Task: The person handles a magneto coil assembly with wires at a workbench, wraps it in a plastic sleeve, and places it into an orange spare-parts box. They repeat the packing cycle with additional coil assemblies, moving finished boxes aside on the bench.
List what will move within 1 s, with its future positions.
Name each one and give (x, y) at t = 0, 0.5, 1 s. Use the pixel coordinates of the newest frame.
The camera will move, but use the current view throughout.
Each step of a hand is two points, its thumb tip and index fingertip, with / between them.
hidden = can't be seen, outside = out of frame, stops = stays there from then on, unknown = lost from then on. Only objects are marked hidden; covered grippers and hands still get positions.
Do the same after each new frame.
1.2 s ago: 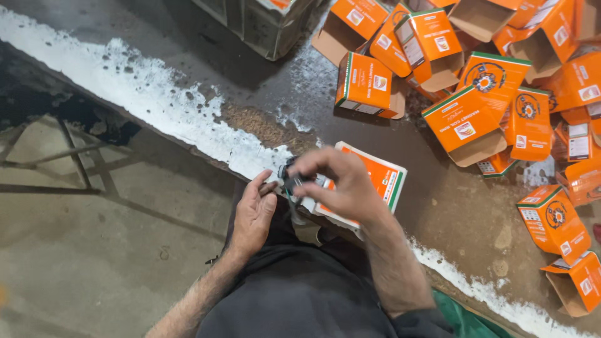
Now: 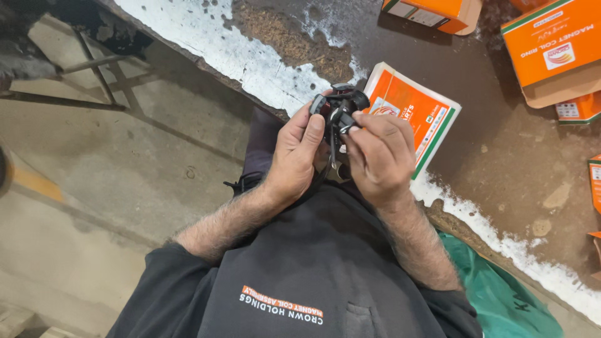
black magneto coil assembly with wires: (340, 108) (333, 98) (326, 64)
left hand: (317, 118)/(333, 96) (309, 103)/(322, 74) (294, 55)/(313, 34)
right hand: (347, 133)/(357, 131) (337, 136)/(353, 109) (367, 176)/(380, 140)

